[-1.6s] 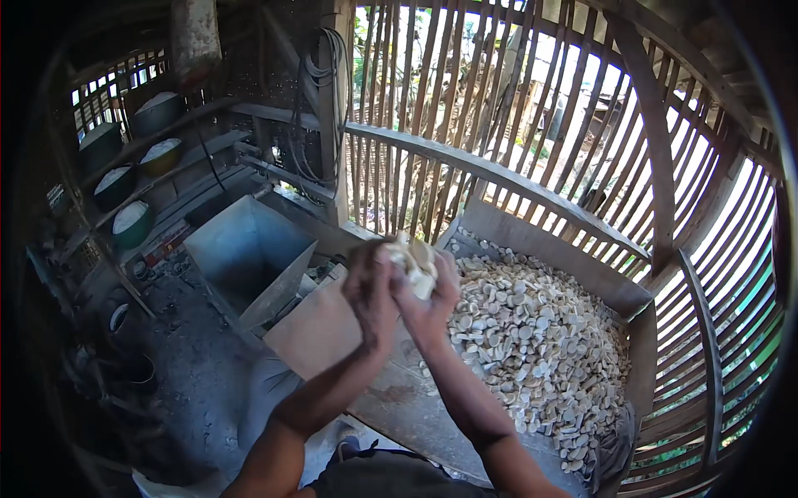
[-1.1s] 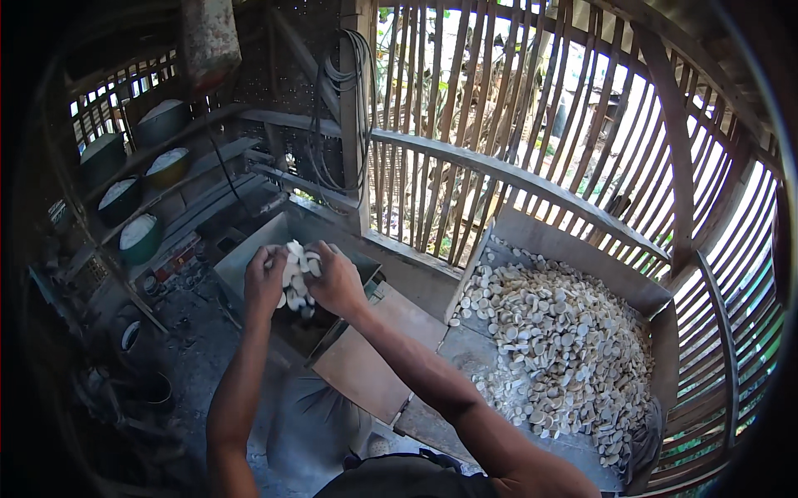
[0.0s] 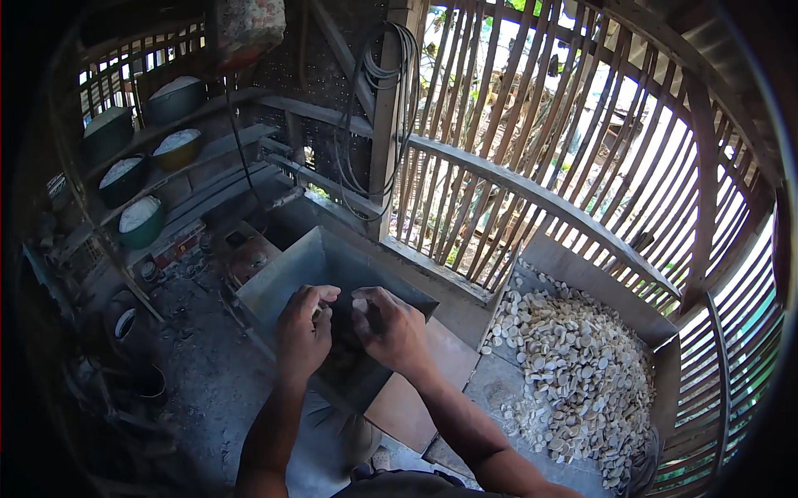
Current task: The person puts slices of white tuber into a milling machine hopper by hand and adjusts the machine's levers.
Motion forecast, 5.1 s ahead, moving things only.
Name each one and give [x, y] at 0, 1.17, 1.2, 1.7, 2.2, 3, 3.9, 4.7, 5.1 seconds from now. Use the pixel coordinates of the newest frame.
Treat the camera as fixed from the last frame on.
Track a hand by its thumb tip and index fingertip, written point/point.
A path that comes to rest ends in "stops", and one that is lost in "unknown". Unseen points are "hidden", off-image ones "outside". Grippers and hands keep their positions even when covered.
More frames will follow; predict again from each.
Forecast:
handful of white tuber slices: hidden hidden hidden hidden [567, 401] [593, 405] [331, 296] stops
left hand: [328, 311]/[333, 293] [505, 460]/[512, 411] [510, 455]/[515, 406] [563, 423]/[549, 385] [563, 399]/[560, 389] [591, 402]/[588, 394] [302, 266]/[308, 262] [321, 298]/[316, 283] [325, 302]/[314, 295]
right hand: [361, 317]/[362, 297] [522, 458]/[573, 449] [527, 453]/[576, 445] [547, 428]/[584, 416] [557, 410]/[585, 397] [583, 410]/[599, 397] [325, 305]/[338, 255] [346, 307]/[335, 286] [343, 307]/[341, 290]

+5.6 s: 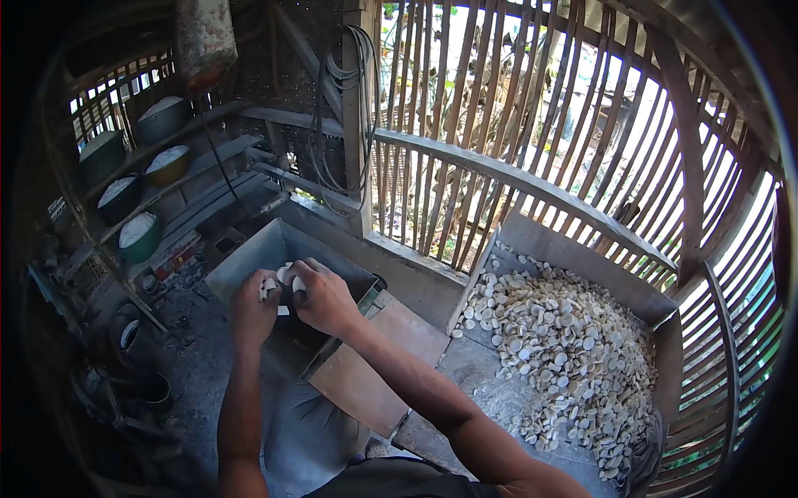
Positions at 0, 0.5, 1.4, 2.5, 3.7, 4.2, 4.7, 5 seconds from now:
handful of white tuber slices: hidden hidden hidden hidden [565, 374] [469, 276] [283, 283] [281, 294]
left hand: [278, 291]/[272, 280] [284, 290]/[278, 282] [515, 356]/[512, 334] [513, 339]/[497, 321] [563, 356]/[562, 352] [427, 264]/[428, 254] [265, 258]/[258, 263] [280, 288]/[282, 273]
right hand: [301, 294]/[293, 279] [306, 278]/[311, 263] [526, 416]/[570, 415] [529, 401]/[576, 399] [559, 374]/[573, 369] [458, 284]/[481, 261] [287, 281]/[300, 264] [315, 294]/[307, 268]

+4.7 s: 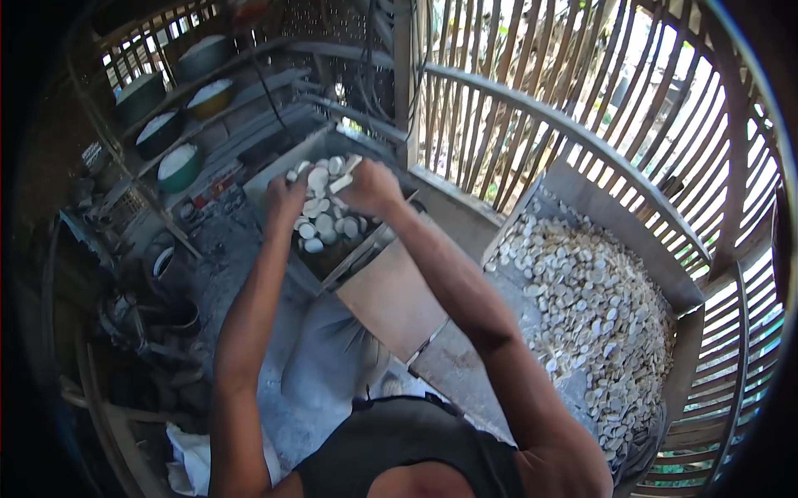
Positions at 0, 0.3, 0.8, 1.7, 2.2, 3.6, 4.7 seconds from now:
left hand: [308, 167]/[299, 174] [319, 199]/[323, 185] [329, 217]/[331, 200] [474, 373]/[482, 332] [534, 385]/[550, 328] [572, 391]/[578, 335] [621, 306]/[622, 310]
right hand: [328, 190]/[342, 175] [355, 203]/[349, 178] [431, 292]/[437, 279] [582, 401]/[596, 411] [606, 386]/[622, 406] [615, 358]/[636, 355] [616, 314]/[623, 306]

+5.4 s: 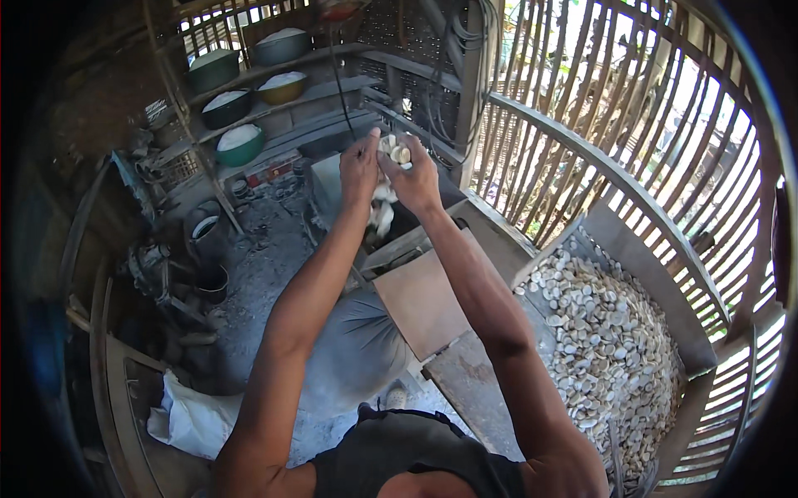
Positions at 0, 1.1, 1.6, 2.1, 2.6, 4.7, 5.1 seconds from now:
handful of white tuber slices: [394, 156] [475, 228] hidden hidden hidden hidden hidden
handful of white tuber slices: hidden hidden hidden hidden [634, 371] [385, 182] [364, 175]
left hand: [376, 127]/[382, 152] [373, 179]/[362, 183] [565, 350]/[569, 317] [619, 379]/[648, 337] [640, 373]/[645, 357] [377, 180]/[381, 167] [376, 177]/[378, 170]
right hand: [382, 154]/[401, 136] [461, 221]/[475, 210] [623, 426]/[634, 435] [619, 387]/[653, 380] [634, 373]/[639, 369] [414, 185]/[403, 172] [408, 193]/[398, 178]

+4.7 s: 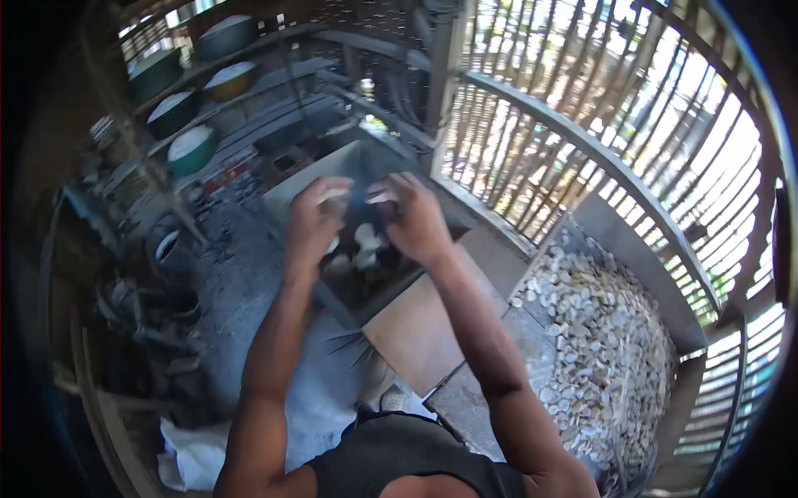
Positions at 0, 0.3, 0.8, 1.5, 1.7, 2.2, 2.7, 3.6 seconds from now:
handful of white tuber slices: [354, 205] [327, 198] hidden hidden hidden hidden hidden hidden
handful of white tuber slices: hidden hidden hidden hidden hidden hidden [580, 403] [615, 359]
wooden stick: [620, 468] [620, 468] [620, 468] [620, 468] [620, 468] [652, 465] [655, 472] [655, 472]
left hand: [344, 203]/[346, 186] [342, 199]/[343, 188] [342, 207]/[347, 197] [443, 320]/[446, 304] [535, 369]/[541, 358] [543, 418]/[557, 382] [562, 417]/[583, 359] [618, 357]/[614, 341]
right hand: [391, 207]/[376, 192] [385, 216]/[370, 199] [410, 203]/[401, 175] [595, 447]/[610, 440] [601, 456]/[615, 447] [627, 465]/[640, 462] [560, 425]/[611, 414] [613, 364]/[621, 353]

